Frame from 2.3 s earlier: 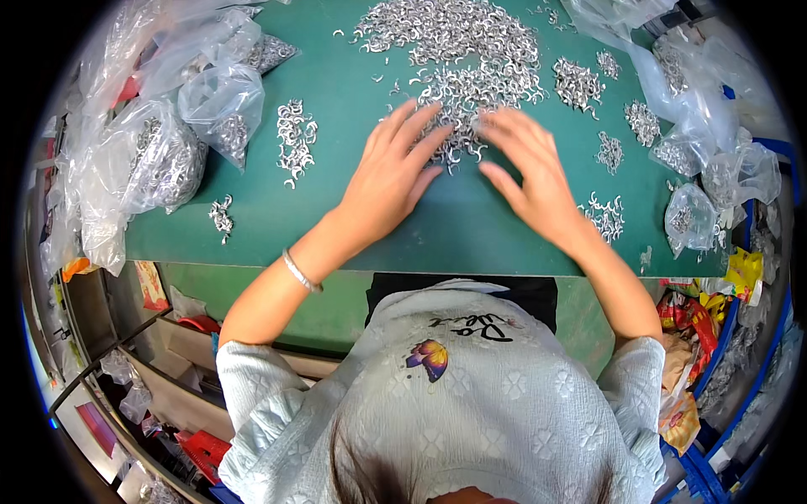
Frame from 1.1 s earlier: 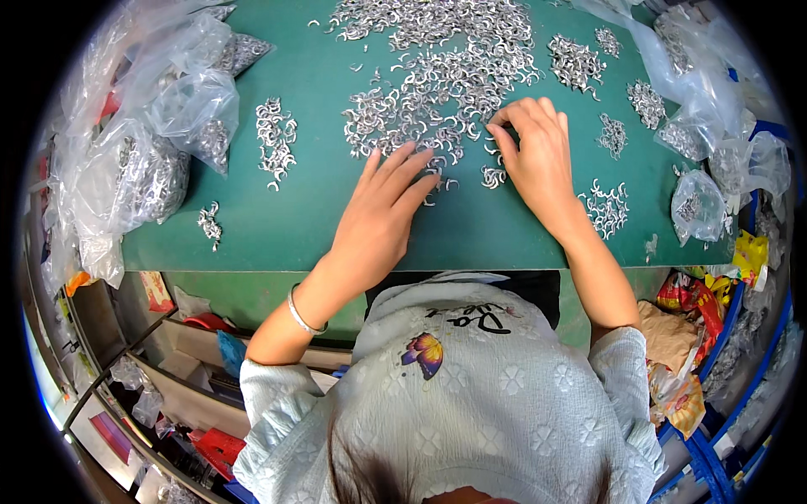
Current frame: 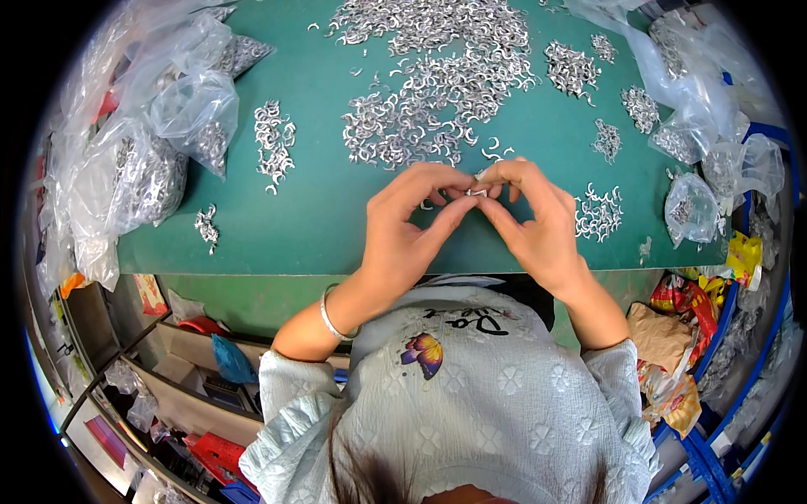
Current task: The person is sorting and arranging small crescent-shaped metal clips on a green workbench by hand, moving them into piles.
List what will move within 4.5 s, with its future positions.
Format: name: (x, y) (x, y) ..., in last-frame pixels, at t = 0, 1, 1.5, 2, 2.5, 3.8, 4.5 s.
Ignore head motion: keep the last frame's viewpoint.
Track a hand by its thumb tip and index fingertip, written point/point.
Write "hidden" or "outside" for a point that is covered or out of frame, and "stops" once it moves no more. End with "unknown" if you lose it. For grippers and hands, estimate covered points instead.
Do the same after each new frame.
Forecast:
crescent metal clip: (477, 192) (501, 45) hidden hidden hidden hidden hidden
left hand: (465, 203)/(467, 177) (433, 212)/(435, 195) (423, 193)/(427, 150) (421, 208)/(430, 168) (408, 227)/(427, 195) (434, 250)/(458, 227) (445, 245)/(463, 229)
right hand: (476, 199)/(482, 175) (501, 48)/(498, 43) (456, 91)/(446, 51) (483, 247)/(474, 184) (487, 265)/(489, 197) (527, 204)/(533, 196) (528, 211)/(534, 202)

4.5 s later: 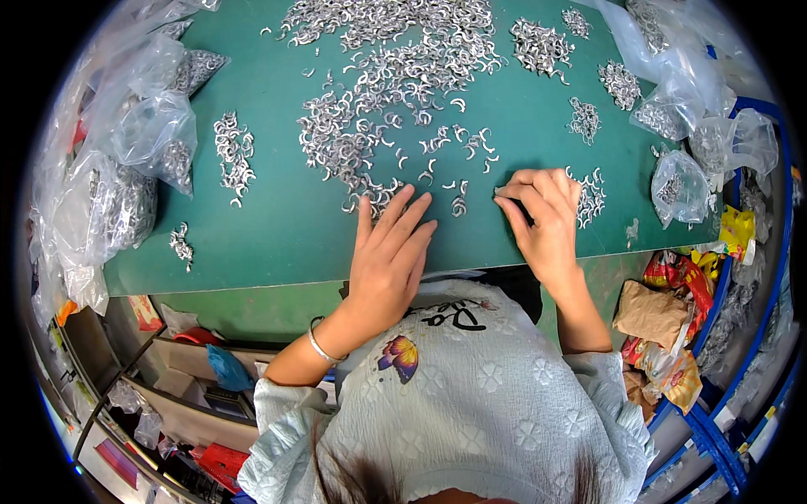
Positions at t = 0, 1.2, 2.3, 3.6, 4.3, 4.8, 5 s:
crescent metal clip: hidden hidden hidden (484, 203) (466, 214) (548, 152) (581, 127)
left hand: (416, 243)/(433, 225) (449, 231)/(468, 202) (442, 239)/(448, 211) (458, 223)/(461, 207) (452, 223)/(456, 211) (448, 218)/(453, 207) (445, 217)/(449, 205)
right hand: (502, 201)/(508, 190) (499, 168)/(485, 117) (497, 202)/(499, 194) (496, 218)/(497, 200) (473, 217)/(475, 213) (550, 158)/(549, 158) (590, 130)/(593, 130)

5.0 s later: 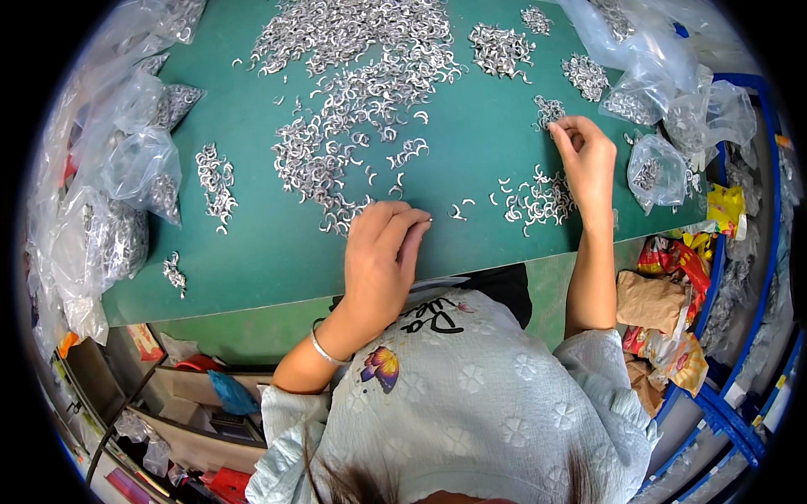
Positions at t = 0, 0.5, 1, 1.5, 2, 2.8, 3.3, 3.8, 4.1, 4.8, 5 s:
left hand: (418, 228)/(420, 216) (429, 236)/(428, 221) (401, 234)/(402, 212) (408, 247)/(413, 222) (404, 255)/(400, 228) (409, 237)/(411, 214) (410, 243)/(413, 220) (401, 241)/(406, 221) (427, 234)/(429, 213) (426, 237)/(428, 222) (429, 236)/(430, 222)
right hand: (557, 125)/(561, 125) (449, 235)/(446, 219) (472, 194)/(471, 176) (485, 184)/(489, 176) (503, 202)/(505, 194) (469, 224)/(472, 217) (450, 231)/(452, 216) (448, 243)/(449, 231) (457, 240)/(459, 231) (464, 228)/(462, 207) (457, 236)/(453, 215)

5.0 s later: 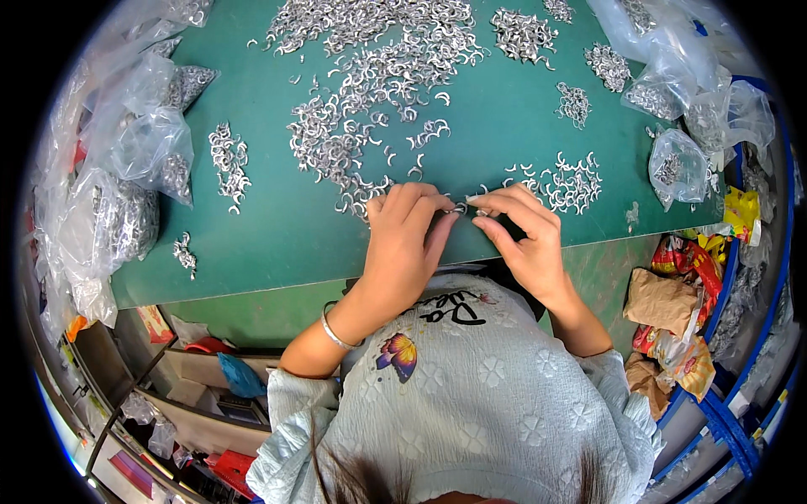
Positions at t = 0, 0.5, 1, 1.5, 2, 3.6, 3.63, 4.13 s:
crescent metal clip: (480, 212) (471, 214) (548, 148) (581, 125) hidden hidden hidden hidden
crescent metal clip: hidden hidden hidden hidden hidden (566, 176) (555, 180) (468, 227)
left hand: (448, 221)/(450, 206) (459, 221)/(460, 209) (440, 217)/(442, 198) (432, 220)/(436, 200) (432, 222)/(435, 202) (429, 227)/(434, 201) (430, 228)/(435, 202) (458, 236)/(460, 219)
right hand: (477, 223)/(475, 200) (476, 223)/(479, 210) (552, 155)/(553, 146) (581, 133)/(583, 127) (576, 152)/(581, 139) (572, 184)/(572, 171) (559, 191)/(558, 176) (475, 228)/(469, 203)

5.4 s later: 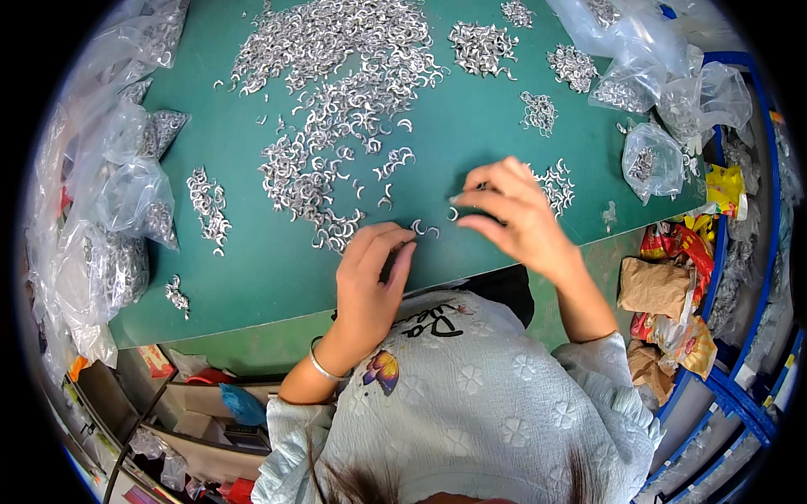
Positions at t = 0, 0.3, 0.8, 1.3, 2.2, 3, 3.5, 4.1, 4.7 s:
small handful of metal clips: hidden hidden hidden hidden hidden hidden (423, 234) outside hidden
left hand: (405, 247)/(406, 233) (393, 258)/(391, 235) (407, 259)/(405, 235) (412, 261)/(407, 246) (407, 264)/(407, 241) (420, 245)/(424, 218) (425, 245)/(428, 225) outside (371, 246)/(369, 218)
right hand: (470, 219)/(467, 200) (455, 249)/(453, 240) (444, 244)/(444, 230) (443, 240)/(442, 227) (446, 232)/(446, 218) (480, 226)/(479, 214) (460, 252)/(460, 230) (446, 249)/(445, 232) (431, 244)/(424, 229)

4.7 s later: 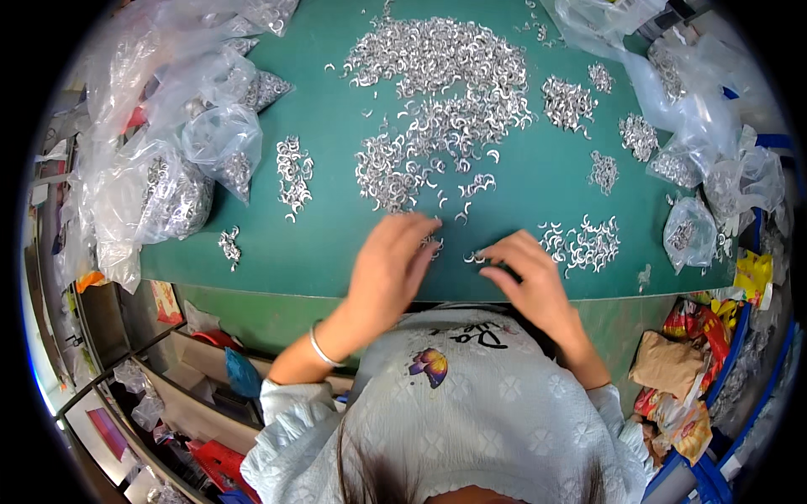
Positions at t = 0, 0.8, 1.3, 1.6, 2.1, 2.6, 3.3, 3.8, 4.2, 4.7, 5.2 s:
crescent metal clip: hidden hidden hidden hidden hidden (495, 282) (495, 282) (520, 288) (635, 172) hidden hidden
left hand: (438, 252)/(445, 226) (474, 282)/(477, 253) (484, 286)/(492, 266) (471, 296)/(483, 279) (469, 295)/(482, 278) (474, 292)/(478, 269) (491, 296)/(497, 271) (485, 290)/(491, 276) (467, 289)/(482, 277) (458, 296)/(480, 271) (473, 293)/(482, 274)
right hand: (488, 265)/(486, 249) (498, 265)/(496, 241) (495, 225)/(496, 191) (493, 269)/(484, 227) (515, 267)/(516, 236) (507, 278)/(505, 256) (531, 247)/(532, 236) (527, 293)/(528, 281) (631, 177)/(635, 175) (523, 232)/(523, 212) (488, 254)/(486, 238)

